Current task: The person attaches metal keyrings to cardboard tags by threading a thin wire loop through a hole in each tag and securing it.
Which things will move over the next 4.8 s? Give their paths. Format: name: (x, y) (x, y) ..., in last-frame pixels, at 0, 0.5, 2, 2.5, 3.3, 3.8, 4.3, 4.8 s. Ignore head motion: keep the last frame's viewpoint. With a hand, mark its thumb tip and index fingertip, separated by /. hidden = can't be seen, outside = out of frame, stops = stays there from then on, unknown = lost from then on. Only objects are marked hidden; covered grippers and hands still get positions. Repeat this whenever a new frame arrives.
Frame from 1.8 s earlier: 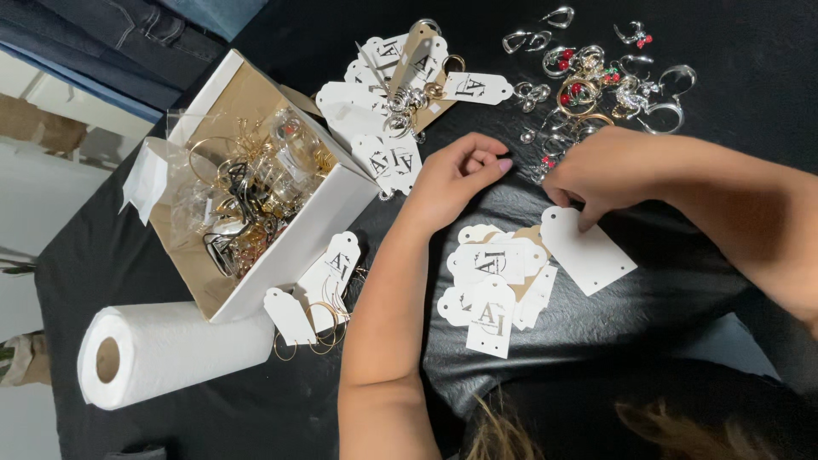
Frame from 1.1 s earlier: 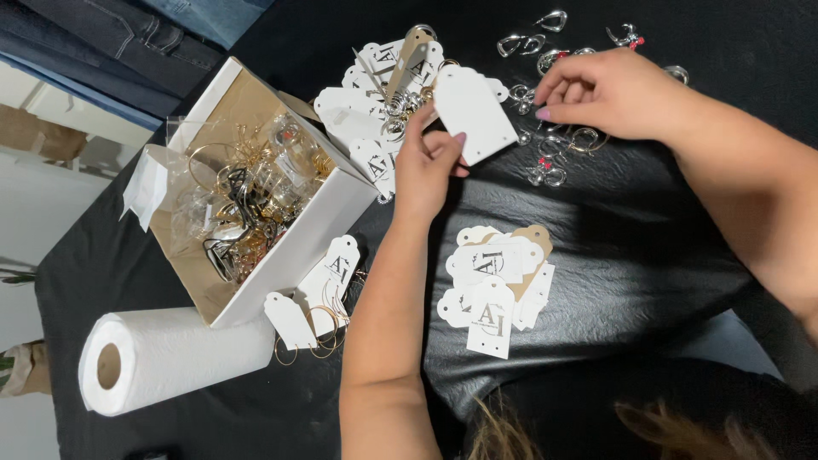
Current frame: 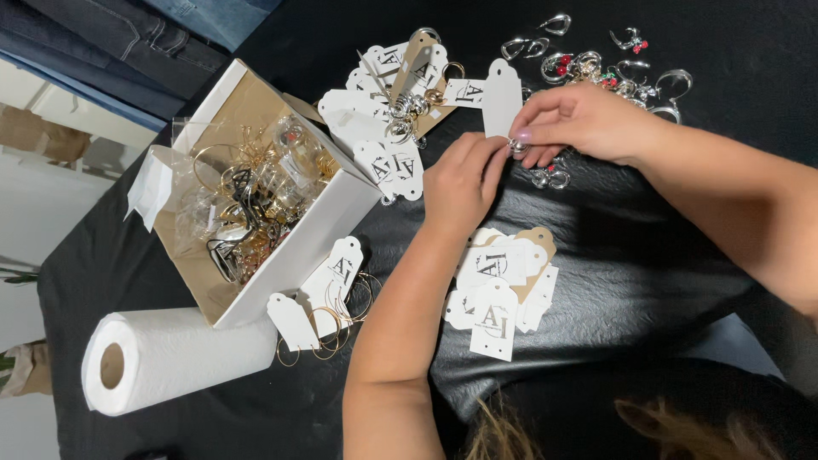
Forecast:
blank white cardboard tag with brown back: (502, 100) (469, 101) (481, 106) (477, 118) (472, 108) (448, 112) (472, 107) (471, 112)
small silver ball earring: (518, 147) (521, 124) (528, 119) (527, 125) (529, 114) (495, 127) (516, 138) (516, 142)
small silver ball earring: hidden hidden hidden hidden hidden (526, 91) (513, 117) (537, 74)
left hand: (505, 147)/(505, 142) (473, 130)/(473, 126) (507, 146)/(506, 139) (502, 143)/(502, 135) (512, 138)/(495, 114) (458, 130)/(396, 101) (493, 138)/(489, 120) (482, 135)/(481, 132)
right hand: (521, 137)/(513, 138) (522, 136)/(518, 127) (523, 124)/(535, 115) (523, 127)/(531, 118) (519, 119)/(520, 102) (522, 104)/(544, 100) (518, 134)/(515, 108) (542, 90)/(543, 58)

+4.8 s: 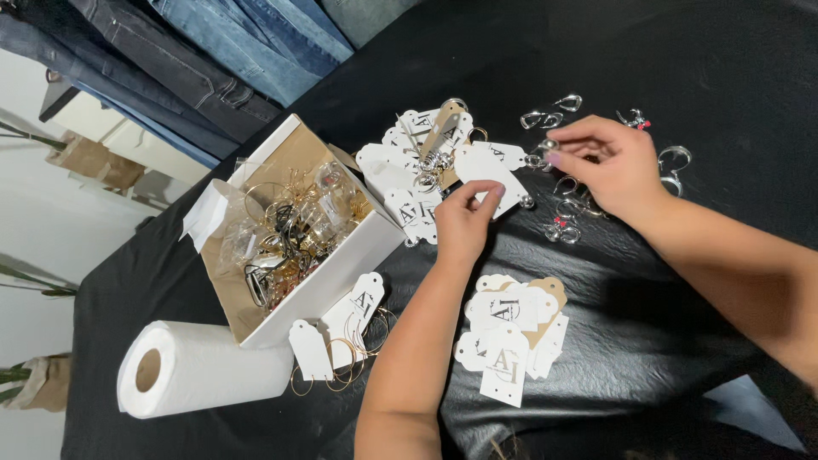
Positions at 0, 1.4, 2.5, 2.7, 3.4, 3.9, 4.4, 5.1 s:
small silver ball earring: (547, 147) (537, 174) (525, 186) (523, 189) (521, 195) stops
left hand: (498, 194)/(498, 191) (494, 182)/(497, 181) (510, 193)/(511, 191) (510, 196)/(511, 194) (510, 204)/(508, 200) (509, 202)/(505, 204) (509, 209)/(506, 210) (513, 204)/(509, 203)
right hand: (552, 160)/(553, 135) (536, 178)/(532, 172) (525, 190)/(520, 177) (525, 192)/(519, 182) (525, 200)/(519, 187) (524, 198)/(519, 193) (523, 211)/(519, 199) (527, 202)/(522, 194)

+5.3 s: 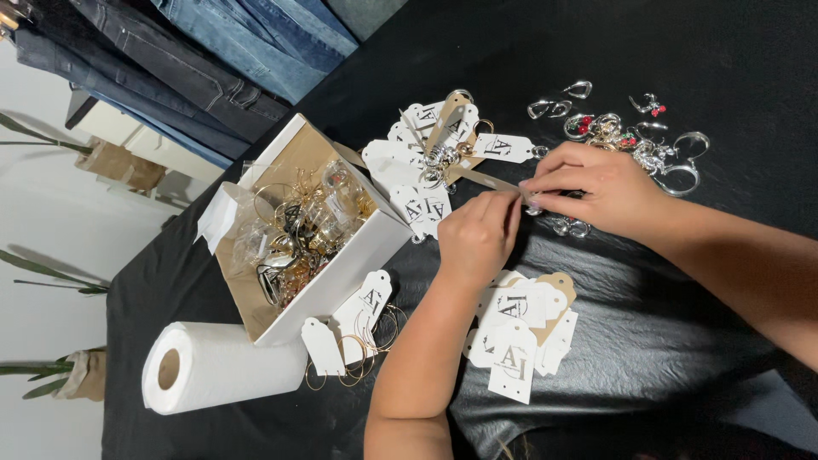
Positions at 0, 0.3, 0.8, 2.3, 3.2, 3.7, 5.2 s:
blank white cardboard tag with brown back: (488, 180) (513, 176) (513, 181) (510, 187) (529, 203) (524, 202) (504, 146)
small silver ball earring: (533, 208) (541, 220) (541, 218) (551, 220) (544, 235) (541, 239) (497, 201)
left hand: (518, 198)/(514, 197) (518, 200)/(516, 201) (521, 198)/(519, 193) (516, 204)/(519, 198) (523, 207)/(518, 204) (528, 205)/(523, 202) (484, 184)/(492, 183)

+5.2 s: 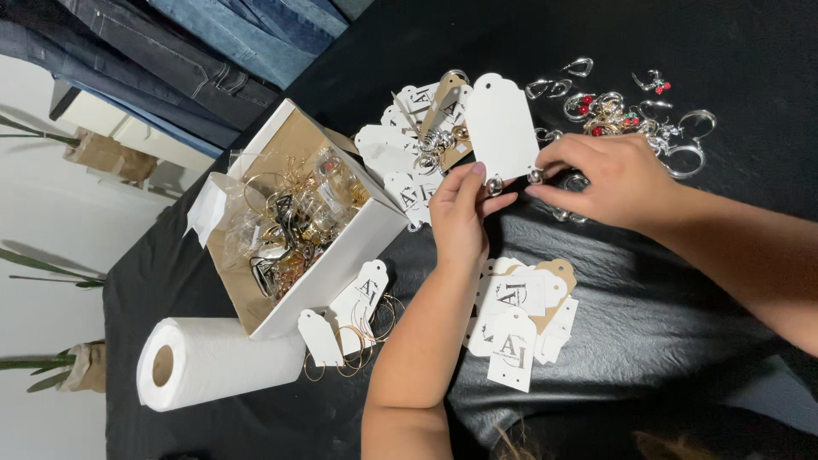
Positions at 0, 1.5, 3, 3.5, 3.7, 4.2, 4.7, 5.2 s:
blank white cardboard tag with brown back: (501, 128) (536, 180) (469, 123) stops
white cardboard tag with AJ logo: hidden hidden (519, 284) (530, 272) (528, 268) (506, 159) (480, 148) (488, 149)
left hand: (480, 169)/(489, 167) (546, 248)/(506, 150) (507, 278)/(507, 262) (505, 260)/(506, 256) (513, 238)/(513, 227) (512, 188)/(494, 155) (479, 173)/(464, 134) (502, 177)/(507, 161)
right hand: (530, 187)/(541, 166) (550, 143)/(545, 128) (548, 285)/(547, 268) (542, 270)/(543, 246) (532, 271)/(533, 248) (577, 120)/(570, 112) (563, 147)/(559, 139) (557, 176)/(547, 145)

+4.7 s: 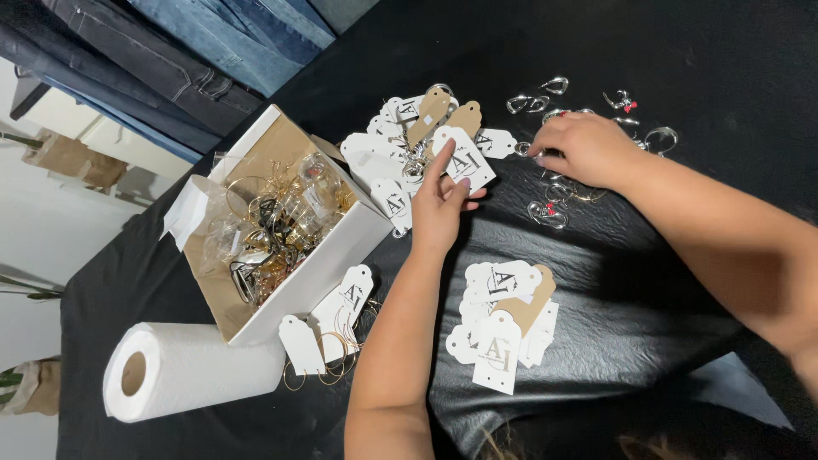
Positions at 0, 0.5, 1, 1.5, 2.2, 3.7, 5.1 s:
white cardboard tag with AJ logo: (463, 158) (470, 160) (490, 158) (470, 155) (471, 158) (486, 153) (476, 175)
small silver hoop earring: hidden (525, 169) (509, 190) (519, 171) (518, 172) (525, 173) (512, 199)
left hand: (461, 183)/(447, 145) (483, 187)/(488, 172) (503, 191)/(502, 187) (481, 176)/(487, 172) (487, 178)/(491, 176) (495, 186)/(501, 181) (479, 181)/(477, 202)
right hand: (540, 160)/(535, 153) (535, 186)/(526, 157) (516, 194)/(508, 178) (522, 183)/(521, 165) (514, 176)/(515, 168) (532, 163)/(529, 158) (513, 204)/(514, 198)

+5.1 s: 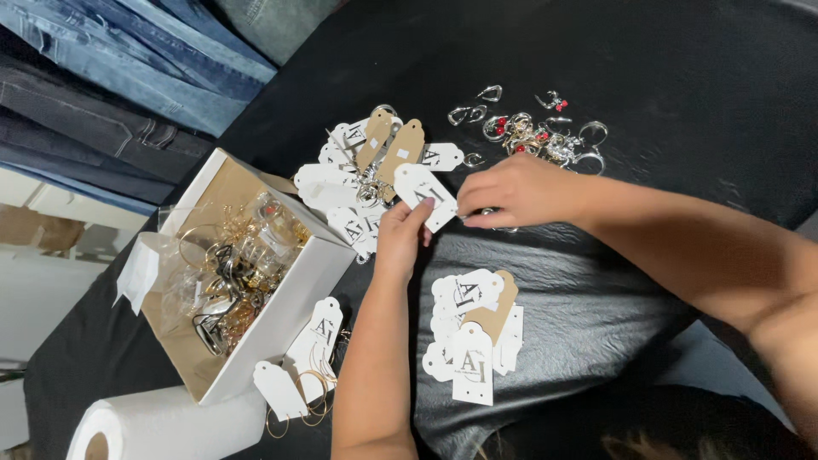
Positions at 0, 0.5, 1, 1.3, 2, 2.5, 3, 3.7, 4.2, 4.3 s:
white cardboard tag with AJ logo: (426, 195) (408, 186) (405, 181) (408, 180) (412, 180) (415, 181) (415, 184) (438, 186) (426, 184) (424, 184)
small silver hoop earring: (461, 217) (443, 206) (442, 196) (446, 195) (449, 197) (451, 200) (454, 195) (462, 192) stops
small silver hoop earring: hidden hidden hidden hidden (507, 182) (507, 182) (486, 207) (463, 196) (470, 171) (467, 184)
left hand: (430, 201)/(431, 221) (412, 196)/(369, 169) (407, 197)/(410, 178) (406, 198)/(407, 179) (414, 198)/(417, 180) (420, 198)/(422, 183) (422, 203)/(428, 191) (455, 209)/(456, 201) (440, 198)/(442, 196) (439, 198)/(439, 195)
right hand: (463, 221)/(463, 216) (543, 136)/(540, 124) (509, 138)/(496, 131) (487, 172)/(466, 165) (530, 157)/(529, 155) (526, 141)/(528, 139) (492, 216)/(489, 208) (464, 202)/(458, 188) (473, 179)/(469, 163) (464, 194)/(459, 182)

